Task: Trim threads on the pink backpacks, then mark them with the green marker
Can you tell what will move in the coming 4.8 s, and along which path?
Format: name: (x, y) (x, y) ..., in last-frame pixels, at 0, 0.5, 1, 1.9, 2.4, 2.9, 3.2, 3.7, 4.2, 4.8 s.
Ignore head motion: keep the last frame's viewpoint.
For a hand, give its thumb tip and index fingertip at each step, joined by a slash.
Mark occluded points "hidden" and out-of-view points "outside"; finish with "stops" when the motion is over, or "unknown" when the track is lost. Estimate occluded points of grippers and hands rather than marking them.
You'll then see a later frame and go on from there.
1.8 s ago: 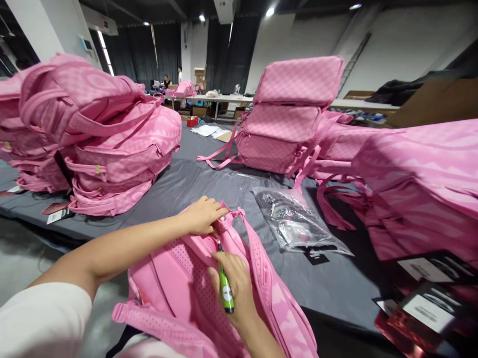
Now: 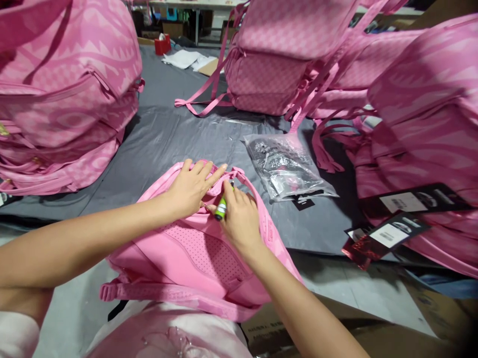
pink patterned backpack: (198, 247) (194, 244) (193, 241) (193, 237) (197, 239) (199, 237) (201, 237) (202, 242) (205, 247) (208, 249)
green marker: (223, 205) (226, 215) (221, 213) (220, 219) (219, 216) (214, 213) (219, 216) (219, 217) (202, 210) (208, 210)
left hand: (208, 200)/(226, 166) (205, 196)/(218, 169) (202, 190)/(218, 169) (203, 188)/(216, 170) (203, 189)/(217, 170) (201, 187)/(216, 170) (201, 187)/(217, 170) (197, 191)/(214, 168) (180, 195)/(206, 158) (175, 187)/(206, 163)
right hand: (219, 203)/(224, 184) (216, 216)/(210, 210) (210, 215)/(206, 208) (210, 214)/(204, 209) (207, 209)/(205, 208) (207, 210)/(204, 208) (207, 210)/(205, 208) (210, 211)/(207, 209) (191, 206)/(190, 199) (200, 207)/(199, 200)

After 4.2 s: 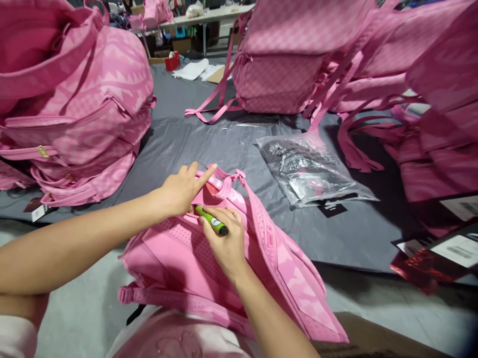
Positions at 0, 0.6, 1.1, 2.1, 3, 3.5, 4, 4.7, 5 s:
pink patterned backpack: (217, 259) (221, 261) (222, 260) (215, 256) (218, 255) (203, 256) (203, 241) (204, 245) (204, 246)
green marker: (211, 220) (218, 220) (206, 216) (205, 216) (213, 217) (203, 216) (328, 219) (323, 204) (326, 232)
small black tag: (332, 209) (332, 209) (332, 209) (332, 209) (332, 209) (332, 209) (332, 209) (339, 215) (323, 219)
left hand: (190, 205)/(214, 167) (185, 197)/(215, 172) (184, 196)/(214, 172) (185, 197)/(213, 172) (185, 196)/(212, 172) (184, 193)/(207, 172) stops
right hand: (201, 216)/(199, 209) (209, 217)/(208, 210) (200, 212)/(198, 208) (199, 213)/(196, 205) (200, 214)/(197, 204) (193, 212)/(190, 204) (323, 221)/(313, 205) (324, 208)/(315, 202) (336, 236)/(325, 222)

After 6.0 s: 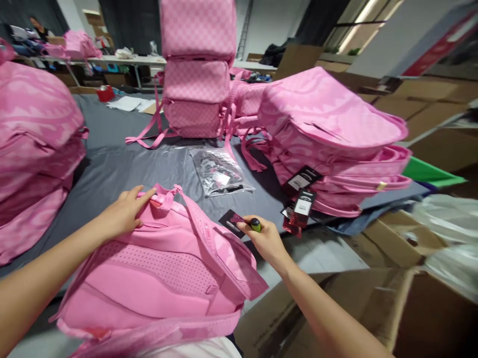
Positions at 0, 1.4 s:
green marker: (253, 225) (154, 236)
left hand: (142, 219)/(153, 189) (135, 245)/(121, 212)
right hand: (238, 222)/(240, 225) (151, 235)/(158, 239)

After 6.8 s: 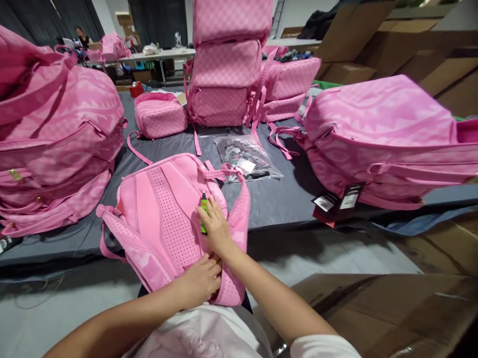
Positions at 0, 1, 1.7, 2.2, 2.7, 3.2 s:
pink patterned backpack: (179, 224) (191, 218) (191, 214) (179, 208) stops
green marker: (204, 214) (227, 229) (232, 231) (236, 207) (232, 205) (231, 205)
left hand: (215, 288)/(222, 278) (202, 190)/(194, 187) (204, 211)/(198, 196) (206, 206)/(202, 207) stops
right hand: (203, 223)/(193, 209) (225, 236)/(218, 222) (221, 226)/(223, 212) (225, 203)/(224, 205) (221, 203)/(220, 205) (220, 204)/(219, 205)

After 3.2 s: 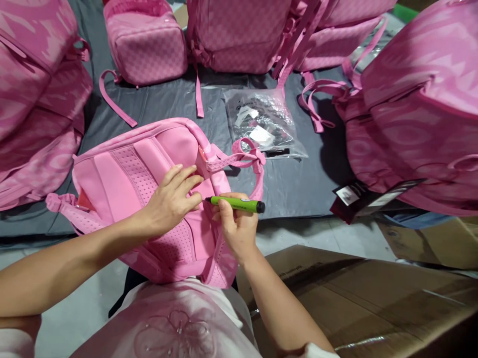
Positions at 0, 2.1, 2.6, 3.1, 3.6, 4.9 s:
pink patterned backpack: (161, 199) (165, 278) (195, 276) (201, 255) (200, 251) (202, 243)
green marker: (236, 203) hidden (214, 233) (221, 231) (221, 232) (218, 177)
left hand: (198, 200)/(195, 200) (200, 250)/(187, 243) (181, 197)/(199, 146) (198, 200)/(214, 141) (195, 198)/(224, 157) (188, 186)/(200, 154)

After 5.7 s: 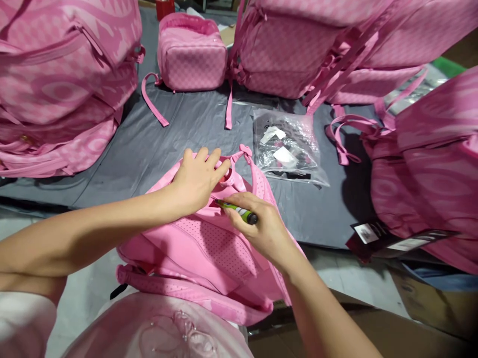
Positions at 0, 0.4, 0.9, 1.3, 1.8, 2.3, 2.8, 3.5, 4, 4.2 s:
pink patterned backpack: (205, 244) (208, 243) (207, 242) (206, 239) (207, 239) (206, 241) (207, 241) (220, 248) (226, 253) (228, 251)
green marker: (238, 211) (237, 212) (234, 214) (231, 212) (234, 214) (232, 214) (235, 214) (225, 214) stops
left hand: (210, 185)/(227, 163) (212, 183)/(227, 161) (213, 185)/(226, 162) (213, 187)/(226, 162) (213, 184)/(226, 162) (214, 185)/(227, 162) (212, 181)/(226, 162) (197, 197)/(228, 158) (194, 189)/(231, 157) (190, 187)/(229, 156)
right hand: (228, 208)/(220, 205) (223, 209)/(217, 205) (222, 209)/(218, 204) (222, 207)/(217, 204) (221, 208)/(217, 204) (221, 207)/(216, 203) (225, 207)/(219, 204) (217, 207)/(211, 202) (216, 210)/(212, 203) (216, 211)/(210, 208)

